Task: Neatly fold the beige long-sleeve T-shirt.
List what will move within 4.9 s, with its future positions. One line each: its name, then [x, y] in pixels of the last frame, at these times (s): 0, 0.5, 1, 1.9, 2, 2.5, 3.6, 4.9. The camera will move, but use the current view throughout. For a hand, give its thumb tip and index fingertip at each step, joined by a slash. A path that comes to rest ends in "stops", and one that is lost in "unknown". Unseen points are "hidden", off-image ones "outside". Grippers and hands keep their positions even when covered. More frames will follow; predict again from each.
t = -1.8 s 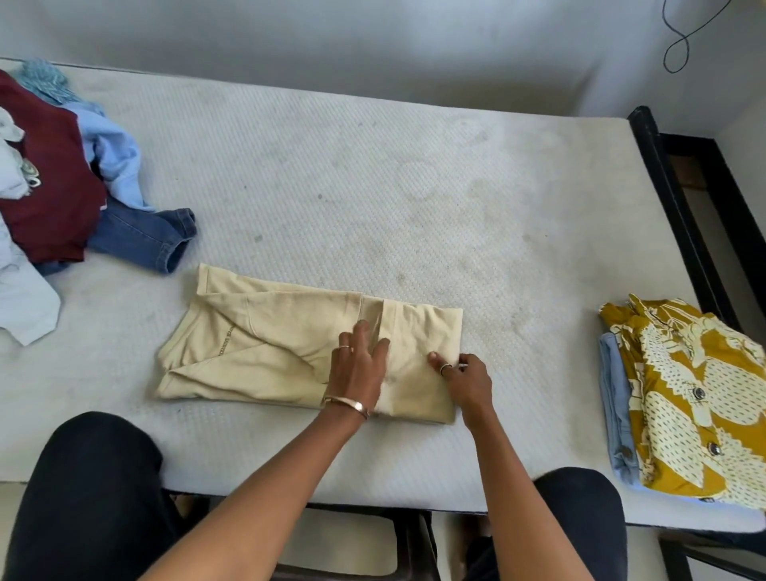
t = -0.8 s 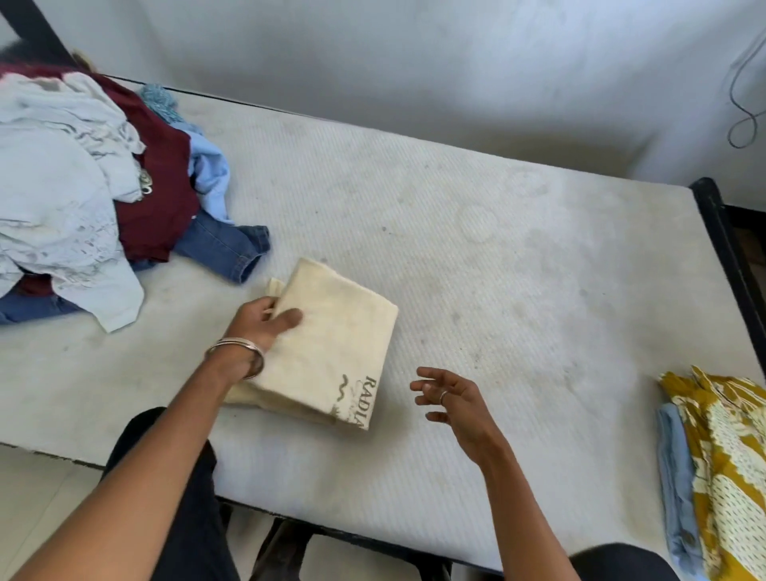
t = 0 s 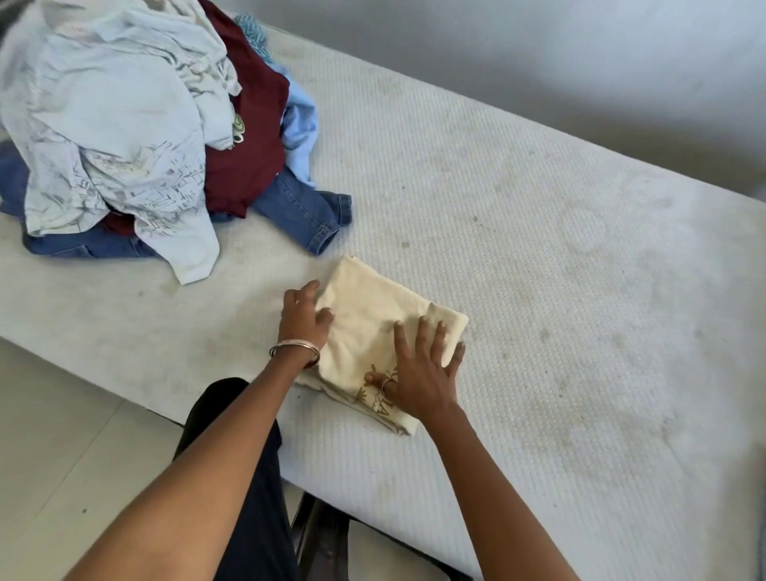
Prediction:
beige long-sleeve T-shirt: [373, 341] [383, 333] [446, 387] [478, 451] [476, 451] [474, 454] [471, 446] outside
left hand: [331, 313]/[318, 286] [340, 314]/[336, 328] [391, 228]/[404, 233] [444, 430]/[423, 426] [444, 430]/[416, 420] [441, 383]/[429, 350] [436, 417]/[414, 426] outside
right hand: [369, 370]/[402, 319] [321, 385]/[359, 325] [502, 348]/[490, 332] [538, 460]/[531, 477] [541, 458]/[542, 469] [548, 398]/[543, 385] [530, 441]/[528, 472] outside

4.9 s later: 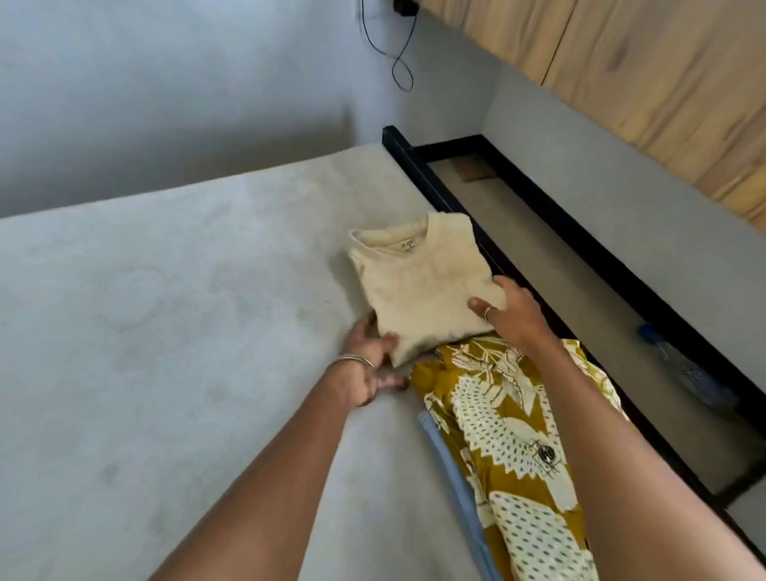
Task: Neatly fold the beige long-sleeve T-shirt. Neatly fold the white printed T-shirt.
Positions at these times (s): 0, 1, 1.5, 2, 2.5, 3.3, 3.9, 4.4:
white printed T-shirt: outside outside outside outside outside [46, 424] [193, 518] [138, 541]
left hand: [402, 338]/[387, 316] outside/[163, 559] unknown
right hand: [471, 299]/[492, 283] [272, 467]/[235, 436] outside outside unknown

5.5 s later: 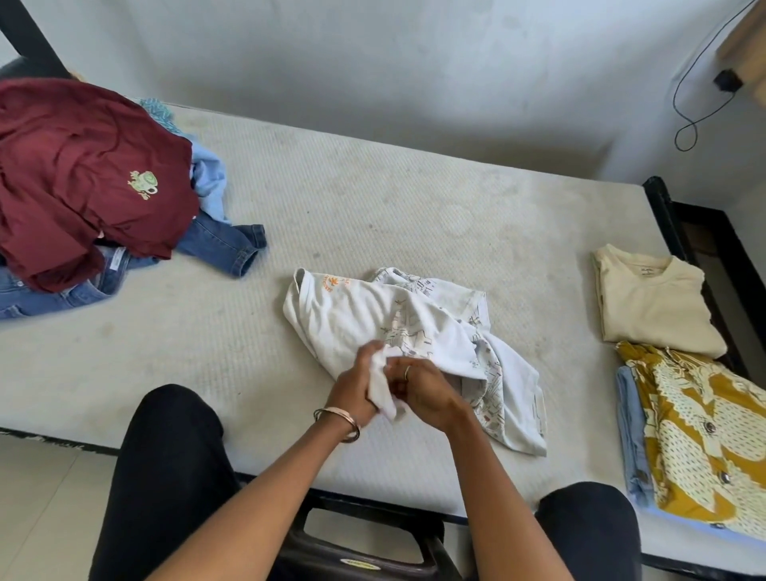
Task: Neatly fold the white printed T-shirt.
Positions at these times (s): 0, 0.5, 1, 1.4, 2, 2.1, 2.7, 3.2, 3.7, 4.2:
white printed T-shirt: [419, 341] [407, 337] [395, 325] [398, 342] [419, 231] [421, 169] [409, 314] [406, 358] [417, 331] [427, 307]
left hand: [397, 403]/[388, 346] [294, 309]/[281, 272] [347, 347]/[352, 330] [353, 409]/[350, 370] [312, 100]/[318, 102] [298, 51]/[302, 53] [339, 386]/[314, 360] [337, 430]/[313, 435] [371, 248]/[392, 231] [361, 199]/[360, 202]
right hand: [388, 373]/[376, 371] [378, 411]/[413, 352] [459, 342]/[459, 344] [455, 409]/[462, 395] [556, 182]/[544, 165] [595, 129]/[580, 104] [509, 401]/[493, 391] [464, 447]/[481, 457] [487, 280]/[482, 261] [545, 242]/[537, 241]

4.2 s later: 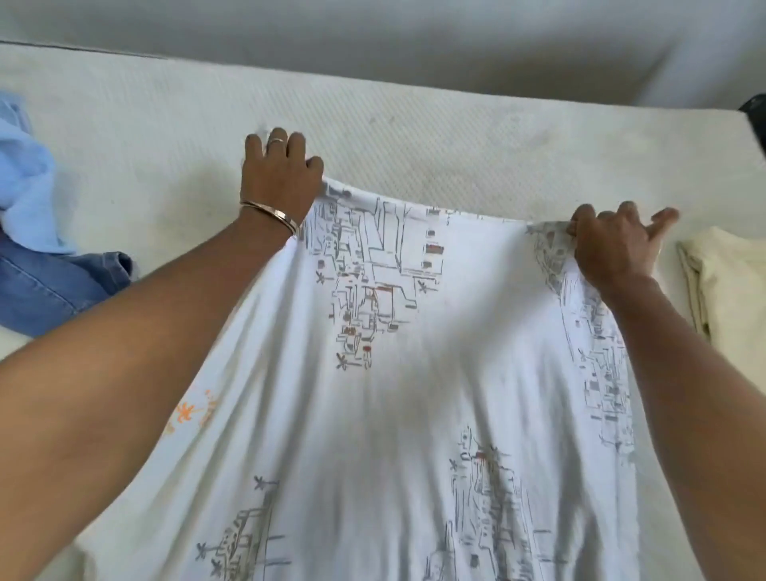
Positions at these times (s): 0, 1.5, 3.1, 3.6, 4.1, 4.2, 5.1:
white printed T-shirt: [413, 383] [385, 495] [389, 382] [394, 397] [405, 421] [401, 429] [397, 429]
left hand: [286, 188]/[286, 192] outside [256, 479]/[244, 502] [186, 475]/[155, 455] [164, 506]/[115, 518] [157, 504]/[113, 512] [86, 498]/[77, 468]
right hand: [611, 238]/[595, 234] outside [563, 521]/[558, 540] [651, 552]/[692, 532] outside outside [243, 413]/[267, 365]

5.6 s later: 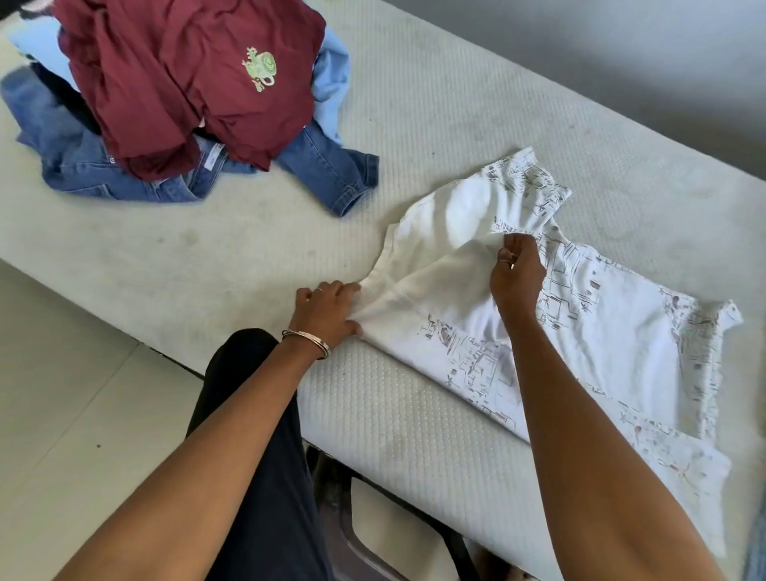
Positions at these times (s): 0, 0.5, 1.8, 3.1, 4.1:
white printed T-shirt: [557, 335] [550, 337] [559, 336] [548, 325] [540, 338]
left hand: [361, 325]/[355, 291] [354, 310]/[355, 299] [363, 310]/[357, 304] [374, 313]/[370, 310] [462, 374]/[525, 371]
right hand: [507, 262]/[507, 244] [459, 274]/[479, 285] [461, 281]/[495, 250] [532, 333]/[542, 328] [664, 444]/[652, 426]

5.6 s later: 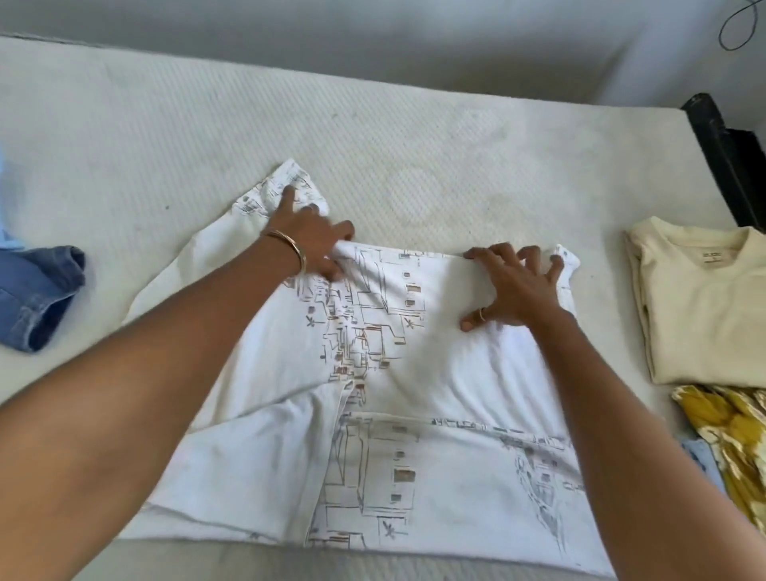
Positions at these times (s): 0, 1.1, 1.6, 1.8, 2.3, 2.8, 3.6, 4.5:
white printed T-shirt: [371, 389] [378, 385] [378, 426] [379, 442] [363, 438] stops
left hand: [341, 272]/[343, 235] [308, 236]/[316, 236] [269, 294]/[294, 295] [261, 399]/[297, 380] [284, 487]/[294, 412] [308, 421]/[346, 403] [395, 449]/[428, 376] [396, 453]/[423, 367]
right hand: [464, 331]/[475, 257] [515, 286]/[514, 258] [647, 354]/[632, 340] [636, 459]/[620, 437] [624, 475]/[600, 432] [579, 379]/[591, 362] [619, 349]/[646, 332] [573, 445]/[608, 412]

